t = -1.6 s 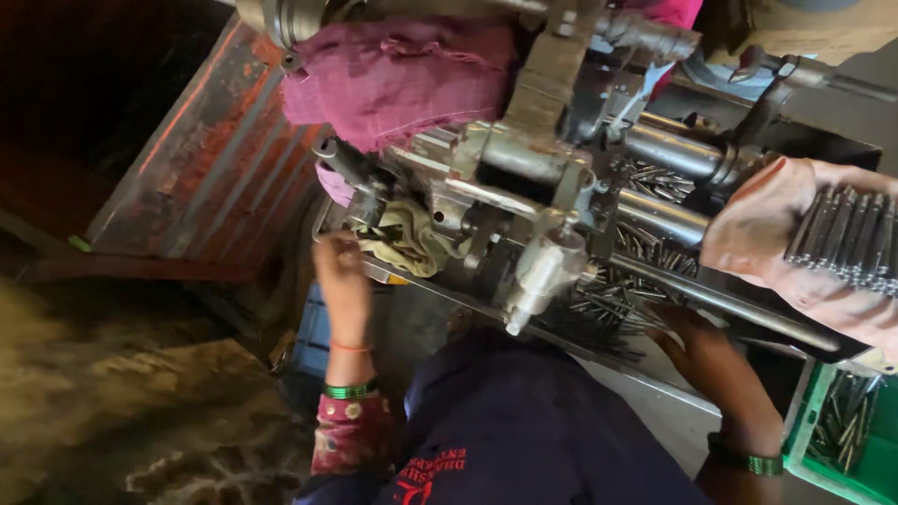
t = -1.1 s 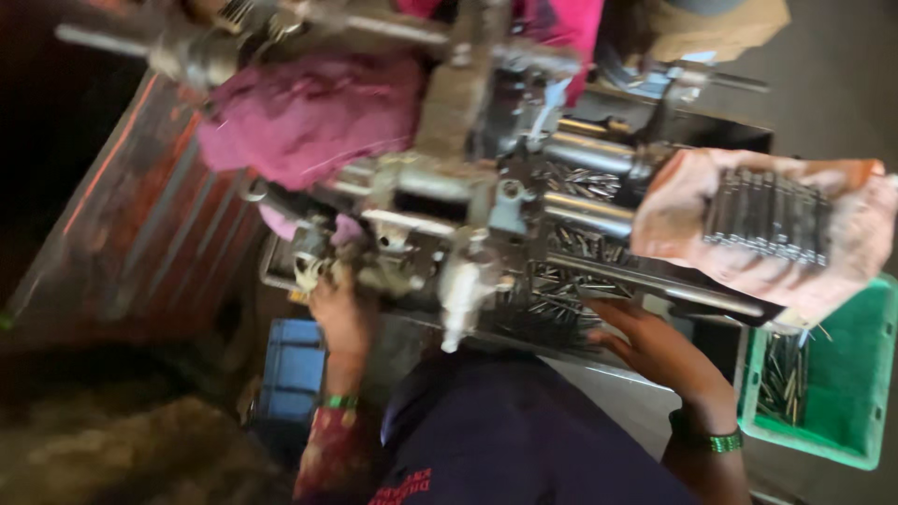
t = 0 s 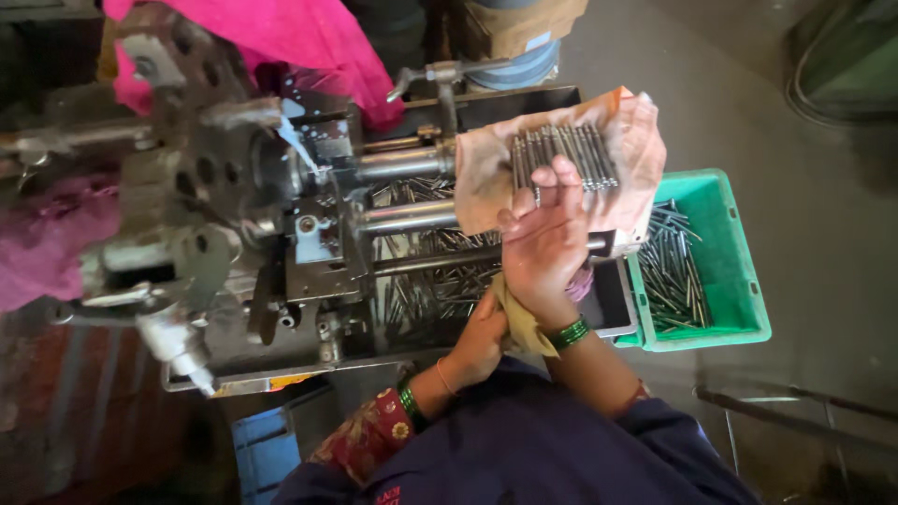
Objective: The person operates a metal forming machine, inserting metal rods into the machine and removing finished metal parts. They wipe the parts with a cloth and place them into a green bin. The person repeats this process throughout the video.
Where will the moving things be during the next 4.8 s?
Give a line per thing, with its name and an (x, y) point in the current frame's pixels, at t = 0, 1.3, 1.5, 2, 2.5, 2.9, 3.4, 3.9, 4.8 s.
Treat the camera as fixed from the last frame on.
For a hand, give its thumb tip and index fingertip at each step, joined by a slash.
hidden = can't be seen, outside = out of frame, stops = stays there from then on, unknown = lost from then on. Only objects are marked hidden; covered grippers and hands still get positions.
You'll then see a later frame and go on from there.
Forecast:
yellow-green rag: (519, 323) (646, 333) (649, 312) (675, 325) (699, 320) (651, 353) (643, 359) (611, 374) (555, 335)
mauve rag: (578, 285) (578, 285) (578, 285) (578, 285) (602, 317) (607, 297) (610, 317) (567, 315) (493, 311)
left hand: (517, 312)/(524, 279) (616, 332)/(624, 294) (612, 339)/(628, 293) (614, 344)/(595, 290) (603, 308)/(621, 291) (647, 327)/(638, 270) (644, 346)/(647, 290) (602, 351)/(609, 331) (522, 337)/(516, 292)
right hand: (581, 191)/(561, 163) (641, 341)/(693, 274) (627, 327)/(654, 283) (667, 313)/(678, 289) (714, 311)/(702, 284) (752, 352)/(756, 284) (822, 273)/(784, 228) (648, 273)/(657, 264) (703, 257)/(709, 252)

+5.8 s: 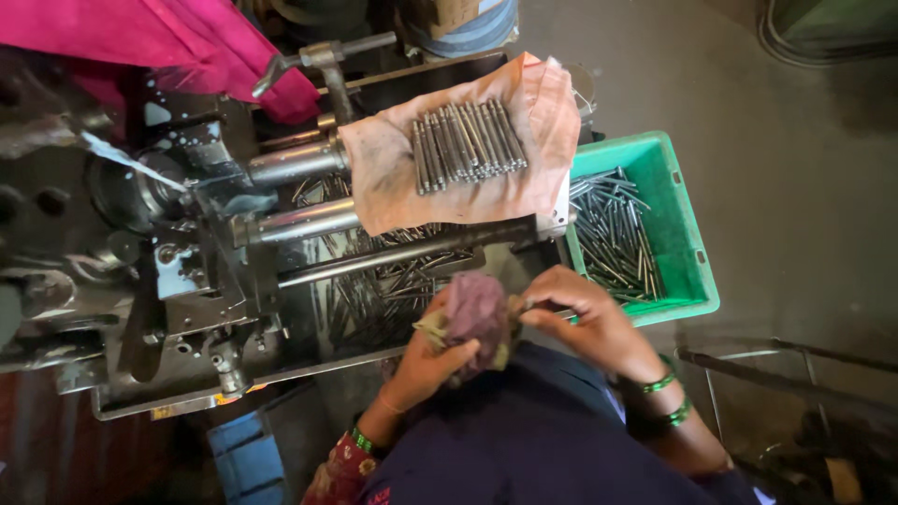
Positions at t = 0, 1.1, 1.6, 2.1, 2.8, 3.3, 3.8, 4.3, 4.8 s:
yellow-green rag: (498, 344) (385, 343) (282, 382) (206, 445) (205, 425) hidden hidden hidden hidden
mauve rag: (474, 314) (346, 304) (315, 344) (245, 400) (242, 390) (231, 387) (219, 388) (213, 391) (230, 386)
steel rod: (522, 307) (374, 300) (322, 326) (198, 195) (167, 171) (166, 170) (203, 162) (194, 168) (150, 175)
left hand: (474, 346)/(465, 281) (366, 322)/(344, 272) (319, 356)/(296, 327) (244, 414)/(213, 396) (228, 400)/(219, 387) (233, 390)/(208, 389) (226, 397)/(196, 393) (218, 404)/(188, 401) (231, 401)/(208, 394)
right hand: (529, 316)/(526, 302) (386, 307)/(387, 291) (330, 330)/(318, 322) (214, 207)/(202, 192) (165, 173)/(176, 168) (171, 171)/(176, 166) (225, 143)/(217, 138) (219, 160)/(212, 152) (165, 176)/(166, 157)

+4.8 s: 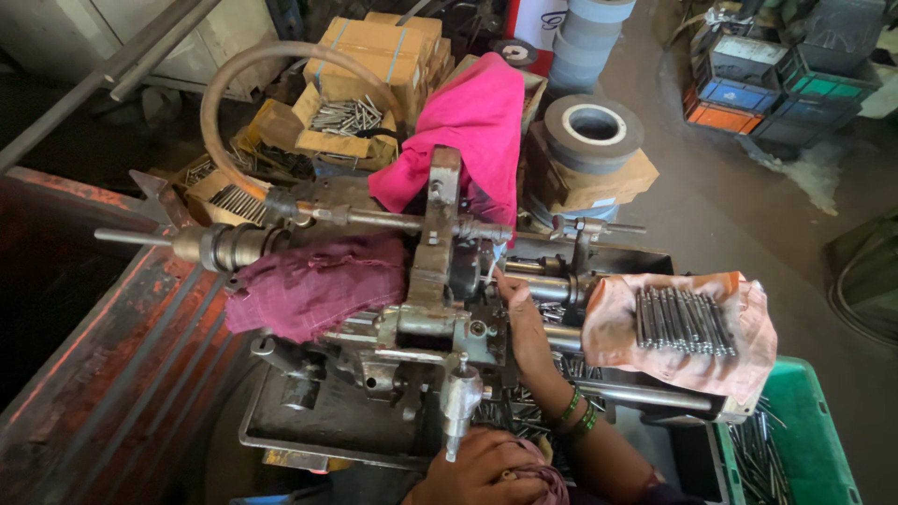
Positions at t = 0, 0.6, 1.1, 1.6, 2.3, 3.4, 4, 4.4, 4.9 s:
yellow-green rag: hidden (505, 497) (645, 467) outside outside outside outside outside outside
mauve rag: (540, 480) (530, 471) (604, 444) (679, 469) (661, 469) (688, 472) (733, 497) (707, 462) (704, 461)
steel rod: hidden hidden hidden hidden hidden (814, 503) outside (719, 486) (667, 490)
left hand: (539, 495)/(541, 481) (536, 469)/(533, 450) (644, 492)/(589, 407) outside/(636, 441) outside/(668, 452) (716, 503)/(698, 456) outside/(758, 503) (736, 478)/(720, 454) (732, 472)/(716, 449)
right hand: (523, 288)/(493, 268) (613, 361)/(588, 312) (687, 493)/(651, 411) (713, 456)/(718, 441) outside/(780, 483) (871, 471)/(870, 474) outside outside/(825, 491) outside/(751, 498)

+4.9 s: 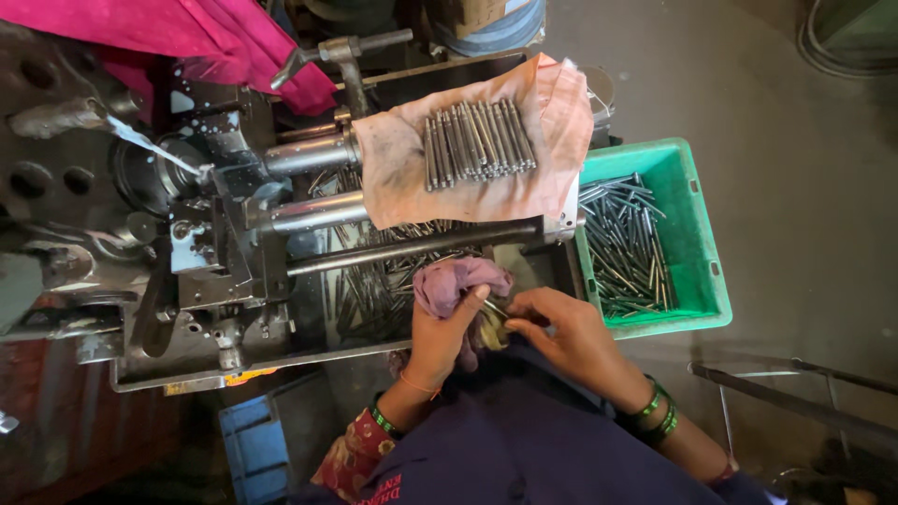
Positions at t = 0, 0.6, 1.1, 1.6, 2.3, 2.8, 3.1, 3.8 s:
yellow-green rag: (490, 327) (472, 330) (417, 340) (397, 352) (416, 352) (432, 353) (441, 349) (517, 352)
mauve rag: (456, 285) (434, 302) (367, 321) (353, 330) (374, 327) (389, 328) (399, 321) (486, 293)
steel rod: (495, 309) (482, 307) (527, 147) (519, 131) stops
steel rod: hidden hidden hidden hidden hidden hidden (626, 207) (533, 319)
left hand: (482, 288)/(472, 269) (466, 304)/(434, 285) (386, 320)/(362, 302) (365, 335)/(346, 321) (386, 332)/(364, 315) (404, 332)/(383, 315) (413, 326)/(391, 304) (507, 308)/(506, 272)
right hand: (511, 325)/(514, 304) (488, 332)/(483, 315) (523, 191)/(534, 164) (612, 159)/(616, 142) (608, 209)/(613, 209) (602, 207)/(608, 205) (624, 206)/(630, 204) (542, 288)/(535, 281)

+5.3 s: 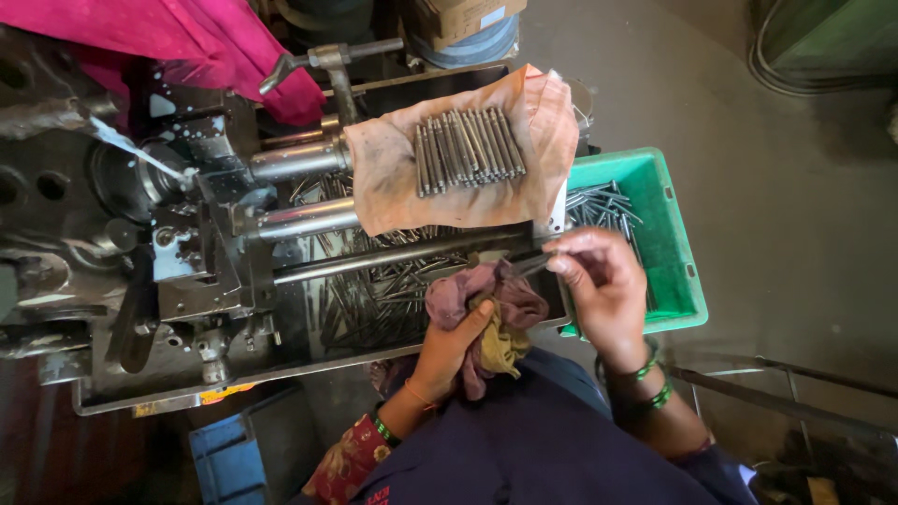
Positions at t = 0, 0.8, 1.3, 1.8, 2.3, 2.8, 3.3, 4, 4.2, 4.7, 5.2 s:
yellow-green rag: (502, 346) (489, 374) (490, 374) (436, 352) hidden hidden hidden hidden hidden hidden (217, 399)
mauve rag: (480, 296) (466, 309) (461, 316) (396, 319) (300, 334) (256, 368) (282, 363) (250, 374) (270, 366) (269, 361) (200, 360)
steel rod: (530, 264) (495, 315) (498, 310) (420, 291) (283, 192) (173, 154) (165, 156) (185, 163) (174, 165) (115, 168) (242, 248)
left hand: (485, 305)/(486, 280) (489, 337)/(475, 286) (493, 338)/(465, 296) (441, 329)/(410, 295) (312, 332)/(289, 313) (259, 392)/(255, 350) (269, 366)/(276, 351) (226, 392)/(236, 384) (249, 383)/(251, 376) (248, 376)/(245, 371) (225, 379)/(181, 355)
right hand: (554, 262)/(563, 246) (498, 354)/(506, 273) (505, 315)/(507, 297) (431, 307)/(426, 288) (308, 199)/(291, 185) (171, 159)/(186, 155) (177, 159)/(168, 153) (215, 155)/(204, 146) (198, 163)/(194, 150) (143, 180)/(140, 148) (246, 275)/(231, 250)

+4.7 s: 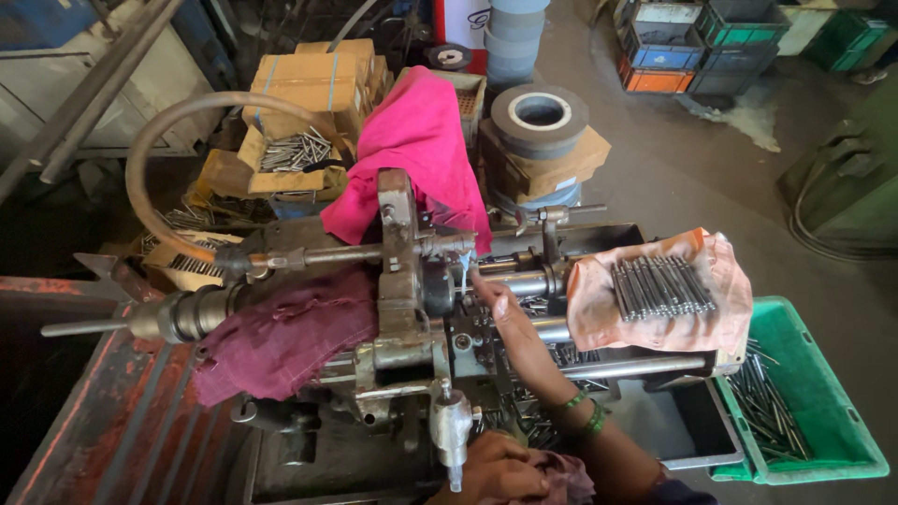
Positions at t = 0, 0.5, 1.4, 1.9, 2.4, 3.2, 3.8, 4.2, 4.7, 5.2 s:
yellow-green rag: hidden outside outside outside (579, 501) (650, 452) (679, 480) outside outside outside
mauve rag: (558, 477) (533, 466) (608, 448) (615, 449) (546, 461) (609, 401) (643, 450) (639, 472) (643, 489) (652, 474)
steel rod: (464, 289) (601, 363) (664, 430) (690, 380) (716, 276) hidden hidden hidden hidden hidden
left hand: (533, 492)/(538, 485) (552, 490)/(524, 459) (656, 482)/(619, 429) (636, 474)/(595, 432) (571, 482)/(546, 436) (623, 418)/(606, 395) (652, 458)/(645, 444) (649, 481)/(633, 467) (656, 494)/(637, 480) (665, 483)/(641, 465)
right hand: (499, 301)/(475, 275) (598, 387)/(595, 364) (673, 439)/(666, 427) (712, 357)/(708, 354) (705, 256)/(708, 245) (671, 488)/(663, 405) (728, 469)/(726, 462) (792, 344)/(785, 342) (770, 344)/(762, 335) (800, 337)/(800, 333)

